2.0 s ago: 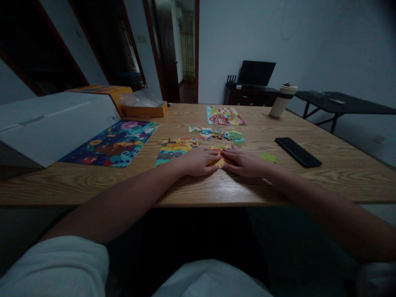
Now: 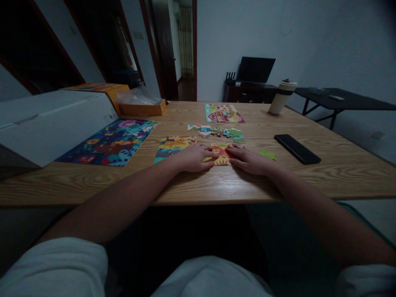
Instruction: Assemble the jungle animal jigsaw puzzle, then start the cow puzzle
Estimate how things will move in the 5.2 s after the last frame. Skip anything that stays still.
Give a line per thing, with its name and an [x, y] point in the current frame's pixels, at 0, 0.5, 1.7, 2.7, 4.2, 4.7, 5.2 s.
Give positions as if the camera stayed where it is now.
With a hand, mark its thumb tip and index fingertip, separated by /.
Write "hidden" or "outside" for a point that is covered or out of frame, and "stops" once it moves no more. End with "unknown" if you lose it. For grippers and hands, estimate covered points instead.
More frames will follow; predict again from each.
lime green puzzle piece: [268, 154] [268, 154] [268, 154] [268, 154] [245, 156] [224, 177] [227, 187]
left hand: [215, 165]/[218, 158] [215, 165]/[220, 160] [217, 165]/[222, 160] [182, 142]/[180, 133] [175, 242]/[171, 223] [201, 201]/[205, 188] [223, 194]/[225, 180]
right hand: [230, 161]/[222, 150] [228, 163]/[218, 158] [232, 165]/[223, 151] [210, 154]/[208, 142] [255, 150]/[247, 148] [230, 167]/[224, 167] [226, 179]/[219, 172]

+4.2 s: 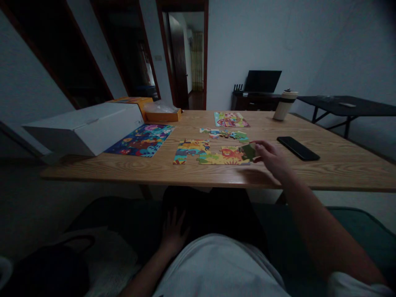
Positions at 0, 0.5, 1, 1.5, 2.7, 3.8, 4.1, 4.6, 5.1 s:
lime green puzzle piece: [248, 152] [230, 168] [233, 175] [228, 169] [184, 138] stops
left hand: [186, 228]/[183, 213] [211, 180]/[214, 172] [229, 178]/[230, 169] [222, 169]/[225, 158] [181, 139]/[183, 138] [180, 142]/[188, 141] [181, 145]/[189, 145] [180, 144]/[188, 141] [179, 140]/[185, 140]
right hand: [256, 145]/[250, 145] [234, 159]/[230, 160] [231, 166]/[226, 163] [233, 163]/[229, 156] [233, 165]/[229, 160] [233, 166]/[229, 162] stops

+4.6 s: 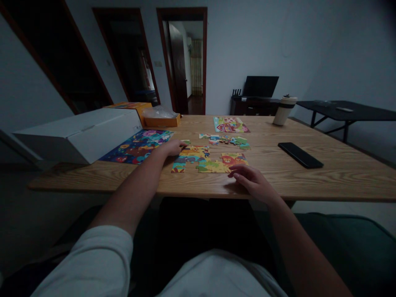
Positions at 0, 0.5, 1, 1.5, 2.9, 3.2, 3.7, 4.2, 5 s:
green leafy puzzle piece: hidden hidden hidden [238, 138] [193, 141] [192, 144] [193, 140] [195, 138] [195, 145]
left hand: [180, 150]/[188, 147] [178, 146]/[185, 146] [179, 147]/[184, 146] [186, 150]/[187, 153] [189, 143]/[190, 136] [191, 142]/[191, 140] [189, 141]/[190, 137] [192, 140]/[189, 140] [186, 149]/[190, 146]
right hand: [234, 175]/[230, 172] [234, 175]/[230, 172] [234, 175]/[230, 172] [235, 144]/[232, 143] [195, 149]/[191, 138] [197, 144]/[194, 138] [197, 136]/[196, 134] [200, 136]/[199, 136] [200, 143]/[200, 143]

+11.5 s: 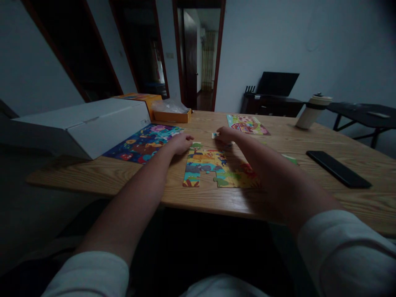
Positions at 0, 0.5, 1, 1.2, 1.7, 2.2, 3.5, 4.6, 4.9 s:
pale blue and green puzzle piece: [215, 135] [213, 136] [204, 144] stops
left hand: [191, 143]/[194, 141] [194, 145]/[197, 143] [195, 149]/[199, 145] [197, 149]/[201, 146] [197, 149]/[200, 148] [198, 150]/[202, 149] stops
right hand: [216, 140]/[217, 136] [209, 138]/[210, 135] [207, 145]/[210, 143] [207, 146]/[210, 144] [207, 149]/[209, 144] [206, 150]/[207, 144] unknown

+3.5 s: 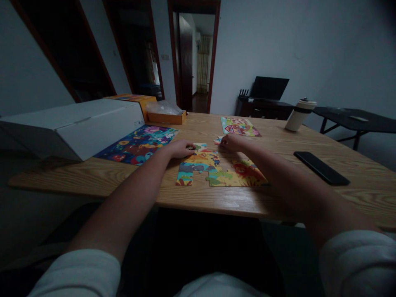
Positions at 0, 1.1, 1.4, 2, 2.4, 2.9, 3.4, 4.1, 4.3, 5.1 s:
blue puzzle piece: hidden hidden hidden hidden [223, 140] [222, 139] [220, 144] [220, 150] stops

